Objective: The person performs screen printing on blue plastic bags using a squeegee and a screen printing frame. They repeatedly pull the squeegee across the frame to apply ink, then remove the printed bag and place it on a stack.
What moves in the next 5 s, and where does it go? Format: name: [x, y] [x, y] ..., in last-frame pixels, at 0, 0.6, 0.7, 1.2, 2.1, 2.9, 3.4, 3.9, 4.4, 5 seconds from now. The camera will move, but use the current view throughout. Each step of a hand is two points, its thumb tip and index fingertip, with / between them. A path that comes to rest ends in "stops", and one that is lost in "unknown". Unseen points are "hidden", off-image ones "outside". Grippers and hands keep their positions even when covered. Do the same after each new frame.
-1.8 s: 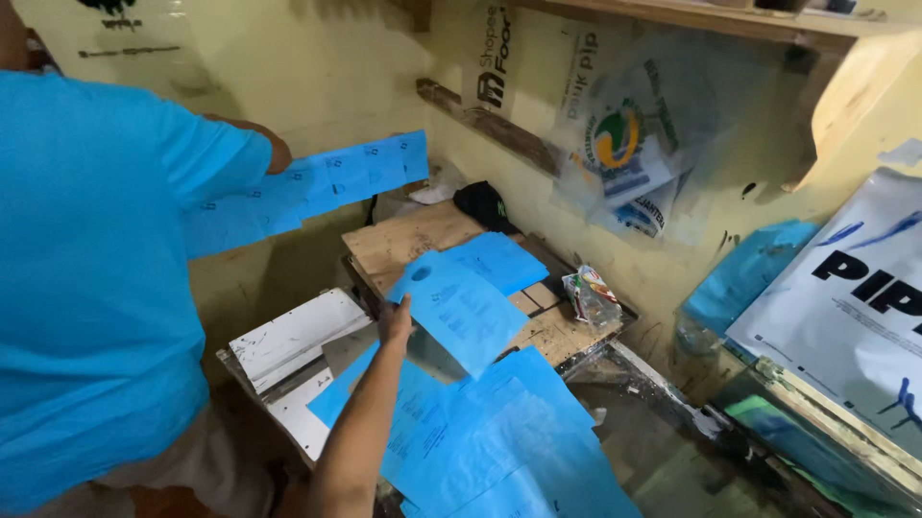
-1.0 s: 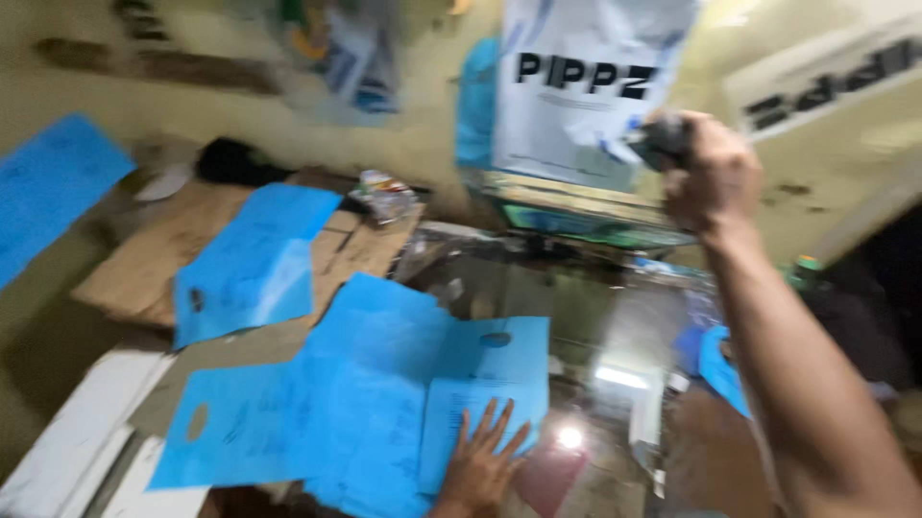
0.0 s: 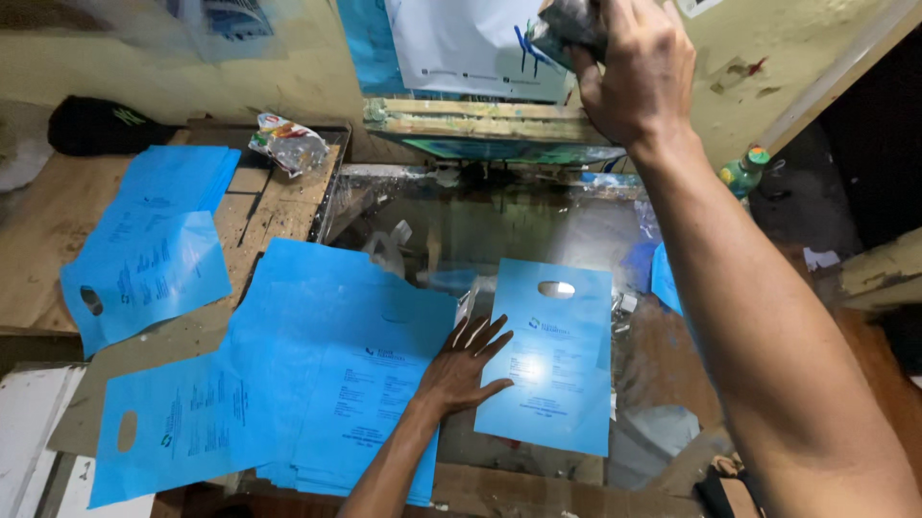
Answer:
ink-stained squeegee: [566, 26] [569, 34] [568, 31] [571, 193] [534, 322] [555, 58] [561, 46] [565, 37] [562, 20] [558, 14]
wooden screen printing frame: [490, 129] [490, 129] [490, 129] [500, 255] [491, 259] [482, 135] stops
blue plastic bag: [547, 357] [547, 353] [547, 351] [542, 400] [542, 400] [540, 344] [392, 272] [259, 310] [225, 309] [225, 309]
blue plastic bag: [375, 388] [375, 388] [375, 388] [375, 388] [375, 388] [375, 388] [372, 390] [369, 391] [367, 392] [525, 340]
left hand: [512, 387]/[514, 338] [514, 385]/[513, 334] [508, 379]/[510, 330] [460, 341]/[472, 331] [465, 367]/[473, 374] [522, 297]/[484, 255] [348, 298]/[349, 291] [364, 385]/[352, 340] [417, 444]/[424, 399] [578, 409]/[583, 373]
right hand: [582, 55]/[605, 14] [583, 51]/[616, 25] [585, 54]/[614, 20] [581, 227]/[586, 187] [553, 333]/[539, 311] [573, 95]/[572, 46] unknown

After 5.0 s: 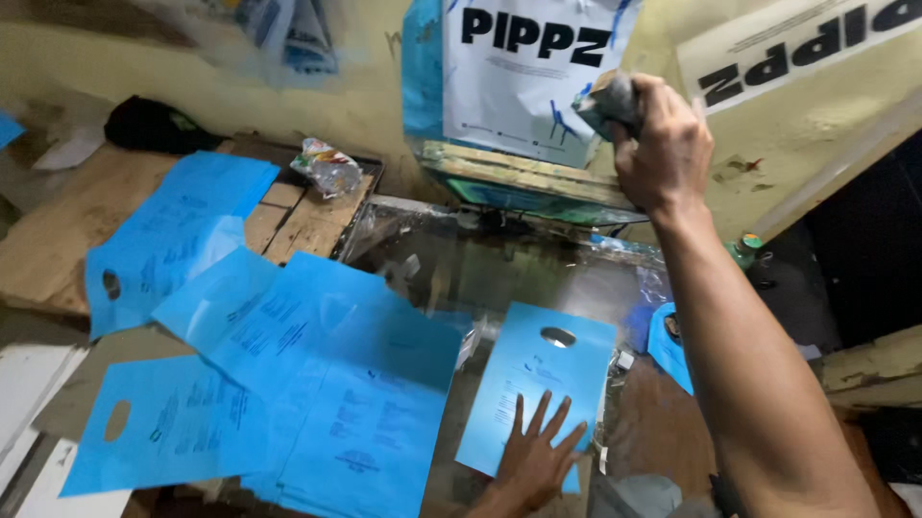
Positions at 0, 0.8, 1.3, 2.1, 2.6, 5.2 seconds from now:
ink-stained squeegee: [608, 104] [610, 108] [611, 107] [563, 235] [535, 320] [575, 113]
wooden screen printing frame: [530, 187] [530, 187] [530, 187] [512, 301] [502, 311] [530, 180]
blue plastic bag: [536, 391] [552, 403] [550, 401] [535, 424] [535, 424] [505, 326]
left hand: [581, 470]/[588, 433] [514, 429]/[518, 380] [514, 428]/[519, 381] [493, 395]/[476, 369] [458, 405]/[467, 409] [450, 351]/[455, 346]
right hand: [617, 142]/[633, 98] [617, 140]/[636, 94] [620, 137]/[637, 98] [575, 265]/[574, 230] [544, 333]/[540, 310] [595, 156]/[588, 115]

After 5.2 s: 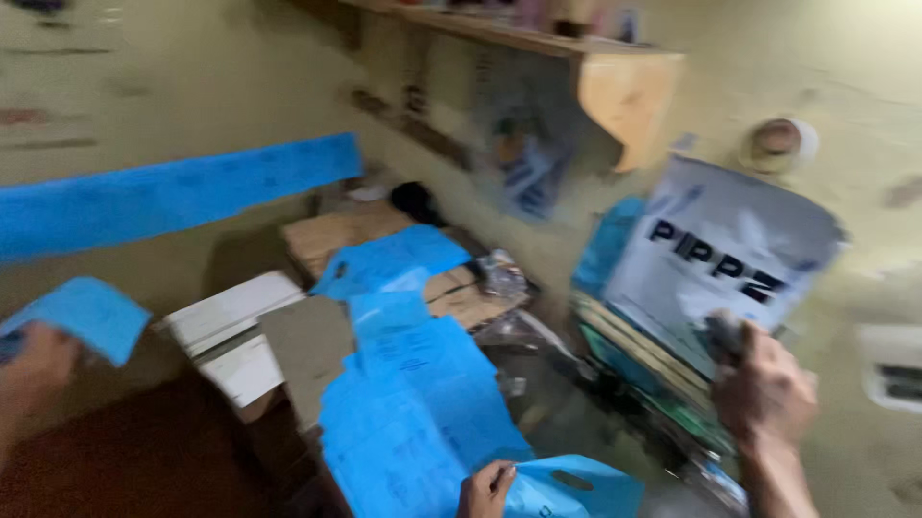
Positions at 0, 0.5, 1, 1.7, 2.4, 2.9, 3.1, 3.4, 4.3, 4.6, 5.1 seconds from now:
ink-stained squeegee: [723, 337] [744, 341] [765, 345] [739, 337] [744, 334] [745, 336] [744, 335] [743, 338] [691, 448] [660, 454] [628, 507]
wooden screen printing frame: [648, 371] [648, 371] [648, 371] [648, 371] [648, 371] [648, 371] [648, 371] [648, 371] [604, 447] [598, 461] [595, 443]
blue plastic bag: [573, 492] [324, 395] [283, 379] [283, 379] [283, 379] [283, 379] [283, 379] [283, 379] hidden hidden hidden
blue plastic bag: hidden hidden [433, 460] outside outside outside outside outside outside stops
left hand: [512, 479]/[519, 480] [256, 378]/[259, 375] outside/[450, 512] outside outside outside outside outside [520, 487]/[508, 494] [510, 514]/outside [507, 517]/outside

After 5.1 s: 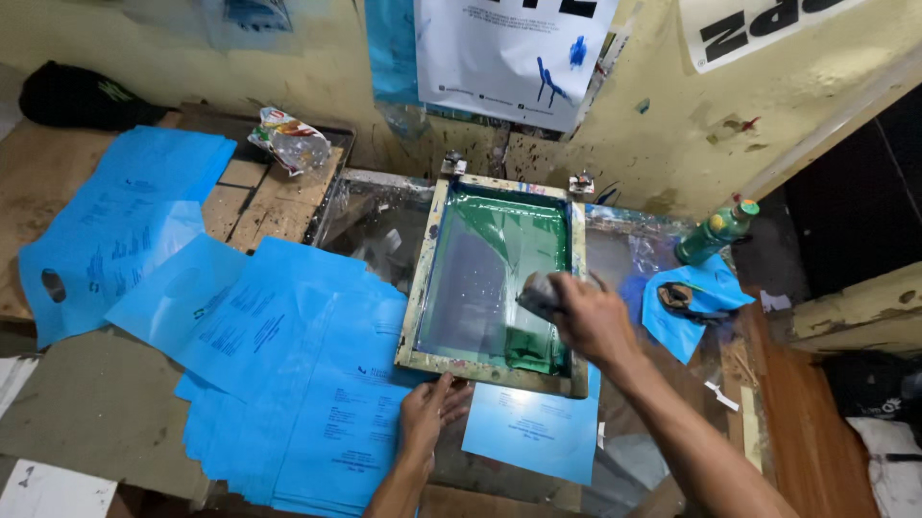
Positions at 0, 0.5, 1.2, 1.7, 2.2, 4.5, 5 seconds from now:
ink-stained squeegee: [543, 296] [536, 285] [587, 79] [597, 74] [606, 70] [603, 89] [569, 213]
wooden screen printing frame: [498, 281] [499, 286] [519, 158] [519, 158] [519, 158] [519, 158] [507, 276]
blue plastic bag: [533, 424] [533, 424] [535, 391] [150, 416] [104, 459] hidden hidden
blue plastic bag: [346, 410] [346, 410] [346, 410] [346, 410] [350, 434] [550, 377] [540, 424]
left hand: [451, 382]/[456, 396] [452, 380]/[458, 393] [493, 334]/[499, 326] [48, 473]/[34, 482] [408, 478]/[418, 440] [514, 385]/[512, 336] [462, 371]/[471, 364]
right hand: [555, 326]/[546, 298] [548, 292]/[542, 274] [606, 116]/[622, 65] unknown

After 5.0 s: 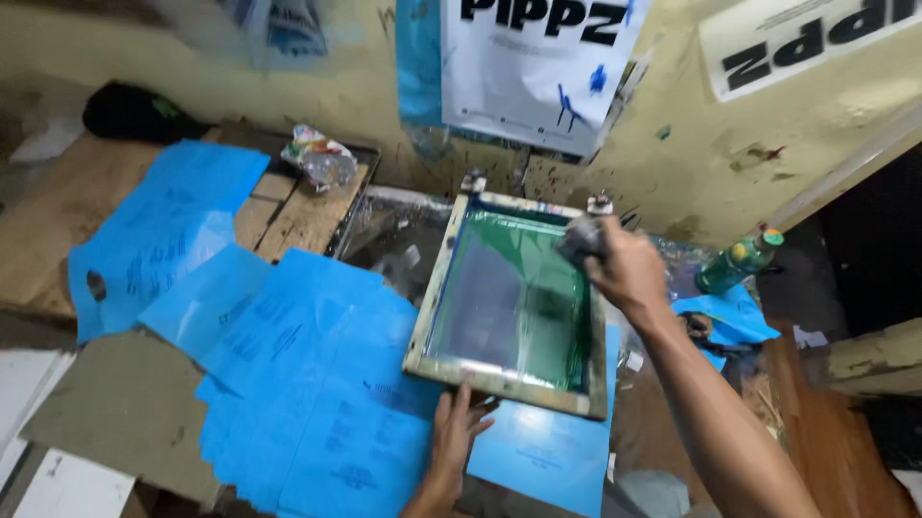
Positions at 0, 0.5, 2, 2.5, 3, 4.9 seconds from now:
ink-stained squeegee: [581, 239] [539, 340] [604, 102] [619, 102] [633, 103] [618, 117]
wooden screen printing frame: [513, 299] [506, 306] [525, 194] stops
blue plastic bag: [545, 449] [545, 449] [510, 396] [120, 430] [123, 446] hidden
blue plastic bag: [360, 424] [360, 424] [360, 424] [360, 424] [349, 453] [560, 404]
left hand: [466, 393]/[476, 387] [461, 406]/[467, 410] [440, 375]/[441, 364] [128, 448]/[63, 450] [409, 484]/[421, 444] [512, 387]/[515, 344]
right hand: [594, 270]/[601, 233] [547, 359]/[549, 333] [615, 128]/[618, 83] unknown

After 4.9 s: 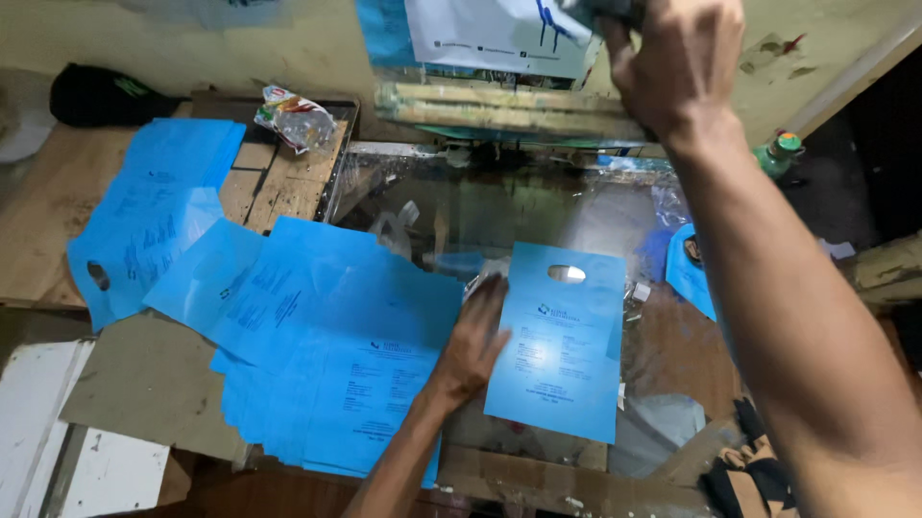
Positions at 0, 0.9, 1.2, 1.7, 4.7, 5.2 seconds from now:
ink-stained squeegee: [598, 11] [545, 257] [551, 267] [552, 227] hidden hidden
wooden screen printing frame: [511, 115] [503, 241] [504, 242] [504, 240] [517, 98] [517, 98]
blue plastic bag: [558, 341] [554, 387] [554, 387] [554, 387] hidden hidden
blue plastic bag: [375, 378] [375, 378] [375, 378] [375, 378] [557, 338] [556, 333]
left hand: [508, 329]/[509, 285] [470, 347]/[479, 357] [471, 352]/[480, 360] [468, 346]/[486, 352] [520, 364]/[522, 319] [518, 361]/[519, 316]
right hand: [608, 33]/[642, 9] [555, 270]/[551, 246] [558, 290]/[554, 259] [572, 249]/[559, 215] unknown

